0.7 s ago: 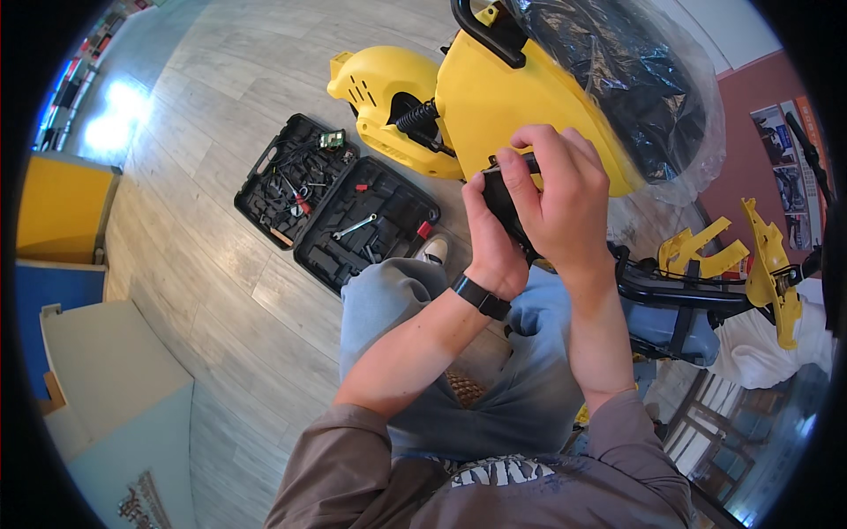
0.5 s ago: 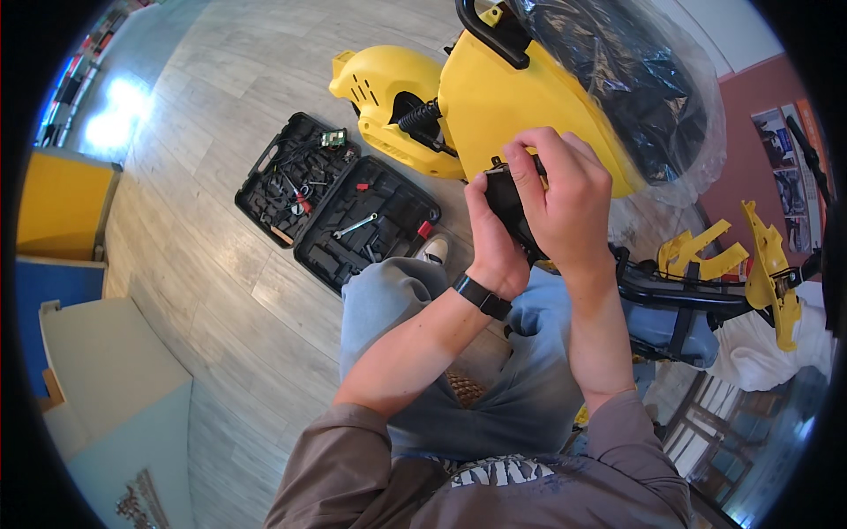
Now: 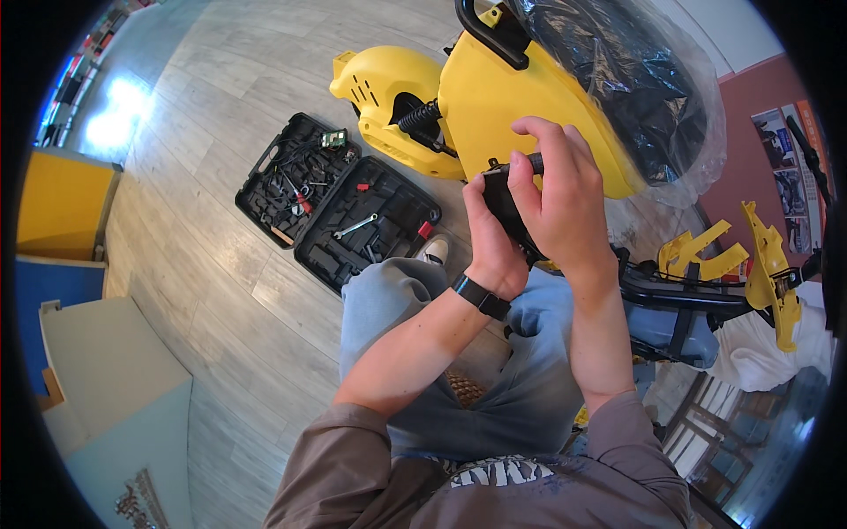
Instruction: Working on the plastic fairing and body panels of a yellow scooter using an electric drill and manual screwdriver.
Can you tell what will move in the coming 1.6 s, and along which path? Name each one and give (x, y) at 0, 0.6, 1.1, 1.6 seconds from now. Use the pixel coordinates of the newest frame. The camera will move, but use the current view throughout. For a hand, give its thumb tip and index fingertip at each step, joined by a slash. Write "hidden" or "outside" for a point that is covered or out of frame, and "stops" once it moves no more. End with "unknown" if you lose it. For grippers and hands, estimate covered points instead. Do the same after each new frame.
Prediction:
right hand: (515, 155)/(521, 131) (533, 150)/(535, 129) (531, 163)/(535, 142) (534, 158)/(541, 149)

